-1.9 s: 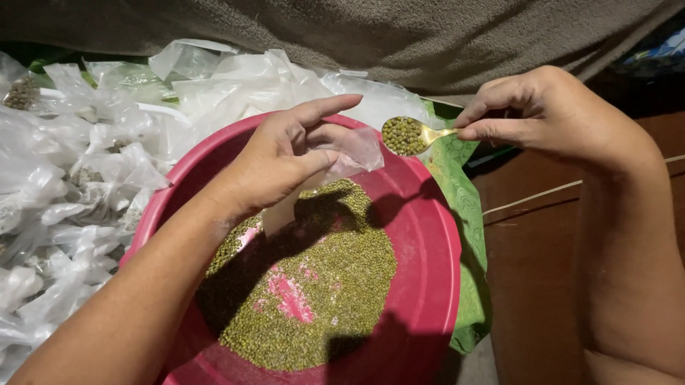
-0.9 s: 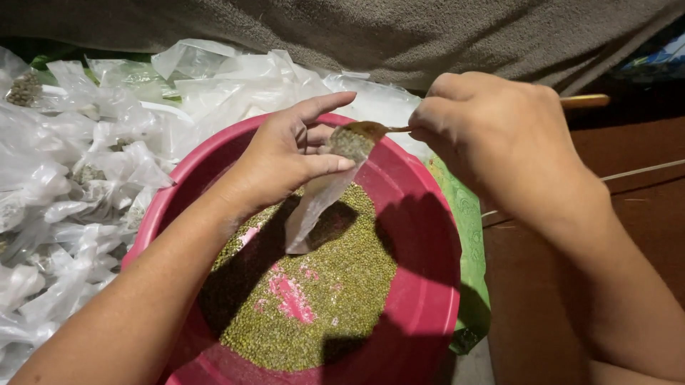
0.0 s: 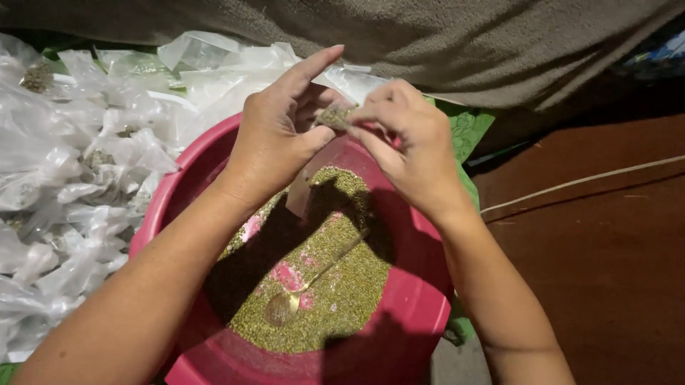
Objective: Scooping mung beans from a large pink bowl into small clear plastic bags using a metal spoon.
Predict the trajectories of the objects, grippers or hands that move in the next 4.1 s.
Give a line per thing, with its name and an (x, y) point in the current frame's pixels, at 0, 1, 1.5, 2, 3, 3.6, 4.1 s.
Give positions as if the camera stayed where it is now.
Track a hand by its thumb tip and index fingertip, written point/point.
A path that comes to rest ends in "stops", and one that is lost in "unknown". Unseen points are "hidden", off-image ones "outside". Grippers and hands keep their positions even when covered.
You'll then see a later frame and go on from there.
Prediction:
gold metal spoon: (312, 280) (312, 280) (305, 298) (267, 210) (440, 129) (389, 214) (287, 269)
small clear plastic bag: (319, 144) (333, 163) (331, 155) (335, 151) (359, 160) (330, 160) (325, 177)
left hand: (339, 129)/(339, 50) (358, 145)/(371, 134) (352, 134)/(351, 127) (349, 147)/(344, 104) (360, 162)/(366, 96) (352, 137)/(353, 72) (349, 152)/(364, 94)
right hand: (346, 129)/(347, 123) (377, 129)/(377, 132) (307, 288)/(324, 289) (288, 209)/(279, 213) (454, 141)/(451, 129) (400, 223)/(395, 220) (355, 170)/(338, 146)

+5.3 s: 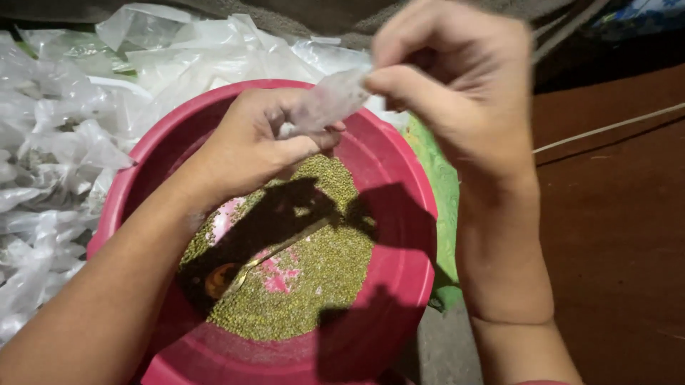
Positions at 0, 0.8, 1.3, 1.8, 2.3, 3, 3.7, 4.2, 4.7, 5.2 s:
gold metal spoon: (262, 259) (262, 259) (262, 259) (262, 259) (262, 259) (262, 259) (262, 259) (258, 257) (313, 160) (322, 147)
small clear plastic bag: (324, 104) (254, 99) (290, 115) (285, 111) (292, 101) (82, 148) hidden hidden hidden hidden
small clear plastic bag: hidden hidden hidden hidden hidden hidden (335, 71) (257, 141) (247, 142) (263, 155)
left hand: (338, 140)/(336, 141) (267, 58)/(260, 53) (285, 116)/(291, 103) (280, 112)/(283, 105) (293, 109)/(294, 89) (78, 166)/(72, 170) (337, 137)/(307, 20) (281, 85)/(265, 107) (272, 112)/(270, 88) (280, 130)/(287, 102)
right hand: (358, 70)/(380, 74) (293, 151)/(289, 143) (337, 87)/(336, 71) (285, 142)/(293, 129) (308, 112)/(309, 115) (352, 53)/(347, 41) (372, 72)/(376, 71) (274, 246)/(281, 238) (360, 152)/(343, 166) (335, 150)/(330, 148)

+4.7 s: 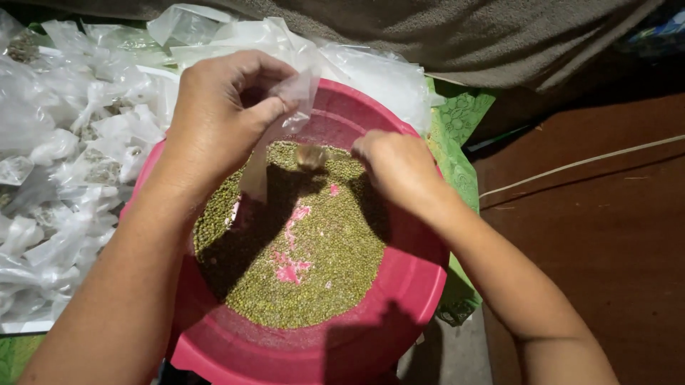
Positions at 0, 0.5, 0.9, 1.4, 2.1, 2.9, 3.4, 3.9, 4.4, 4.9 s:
gold metal spoon: (334, 156) (343, 144) (428, 100) (427, 115) (432, 122) (417, 118) (444, 111) (338, 277) (430, 131) (398, 100)
small clear plastic bag: (273, 130) (287, 144) (306, 161) (311, 163) (312, 167) (315, 171) (303, 160) (295, 149) (296, 159) (299, 163)
left hand: (298, 104)/(299, 80) (305, 121)/(313, 95) (334, 150)/(334, 114) (342, 164)/(337, 123) (337, 160)/(351, 106) (340, 159)/(349, 87) (338, 145)/(341, 72) (319, 105)/(316, 48) (326, 114)/(333, 68) (325, 107)/(328, 66)
right hand: (380, 152)/(362, 165) (355, 148)/(351, 146) (468, 110)/(456, 103) (472, 124)/(454, 113) (476, 130)/(459, 118) (454, 131)/(444, 114) (486, 131)/(486, 126) (354, 267)/(356, 272) (475, 141)/(464, 129) (442, 98)/(439, 98)

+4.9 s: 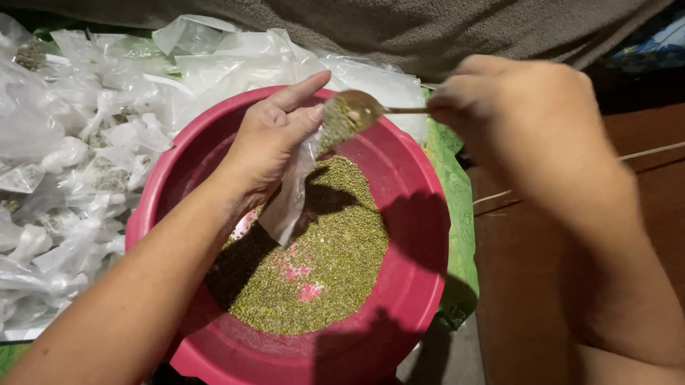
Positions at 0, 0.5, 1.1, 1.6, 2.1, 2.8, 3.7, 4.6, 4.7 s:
gold metal spoon: (398, 110) (343, 220) (293, 245) stops
small clear plastic bag: (301, 169) (297, 157) (297, 156) (341, 146) (369, 92) (337, 123) (321, 119) (331, 133) (316, 155)
left hand: (327, 116)/(329, 76) (306, 95)/(312, 58) (304, 91)/(309, 50) (318, 97)/(334, 59) (325, 147)/(325, 165) (304, 134)/(298, 132) (318, 121)/(321, 105) (336, 132)/(333, 148) (326, 144)/(318, 171)
right hand: (439, 109)/(435, 109) (362, 218)/(360, 217) (325, 115)/(328, 116) (386, 94)/(395, 96) (436, 52)/(451, 47) (381, 119)/(359, 140) (307, 149)/(316, 132) (334, 140)/(328, 136) (323, 150)/(325, 149)

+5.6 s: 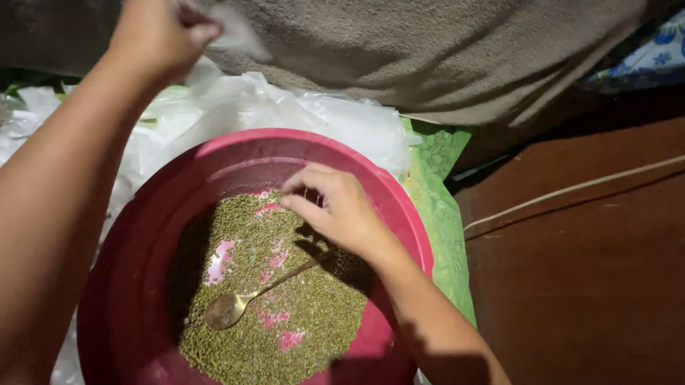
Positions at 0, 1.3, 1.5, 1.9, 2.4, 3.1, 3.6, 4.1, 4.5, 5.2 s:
gold metal spoon: (265, 288) (265, 288) (265, 288) (265, 288) (258, 290) (309, 295) (373, 181) (358, 180) (384, 198) (363, 241)
small clear plastic bag: (230, 37) (249, 220) (241, 261) (273, 238) (244, 211) (260, 228) (275, 248) (273, 258) (257, 219) (290, 182)
left hand: (219, 30)/(220, 30) (261, 146)/(243, 129) (286, 182)/(257, 159) (303, 198)/(271, 160) (262, 176)/(253, 161) (279, 202)/(279, 186) (312, 235)/(308, 214) (306, 246)/(277, 223) (281, 185)/(284, 176) (277, 184)/(288, 136)
right hand: (284, 197)/(281, 196) (262, 281)/(276, 293) (288, 263)/(283, 250) (272, 218)/(277, 206) (288, 281)/(285, 269) (330, 289)/(323, 288) (421, 179)/(404, 170) (408, 179)/(392, 167) (421, 206)/(407, 198) (399, 236)/(388, 234)

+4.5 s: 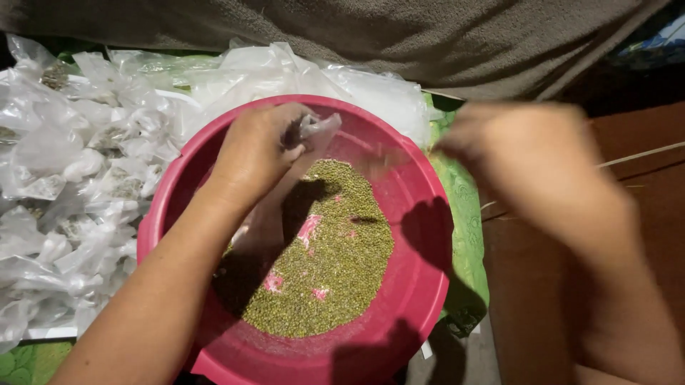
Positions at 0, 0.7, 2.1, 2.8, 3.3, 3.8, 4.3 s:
gold metal spoon: (412, 155) (390, 198) (295, 258) stops
small clear plastic bag: (287, 180) (318, 145) (314, 139) (347, 115) (363, 121) (279, 122) (311, 128)
left hand: (310, 148)/(313, 139) (305, 148)/(319, 99) (310, 141)/(320, 63) (356, 149)/(365, 139) (344, 135)/(329, 155) (280, 79)/(272, 78) (312, 121)/(315, 105)
right hand: (446, 168)/(432, 160) (423, 197)/(412, 195) (345, 137)/(348, 115) (405, 60)/(410, 57) (421, 72)/(407, 101) (313, 175)/(309, 168) (342, 94)/(342, 76)

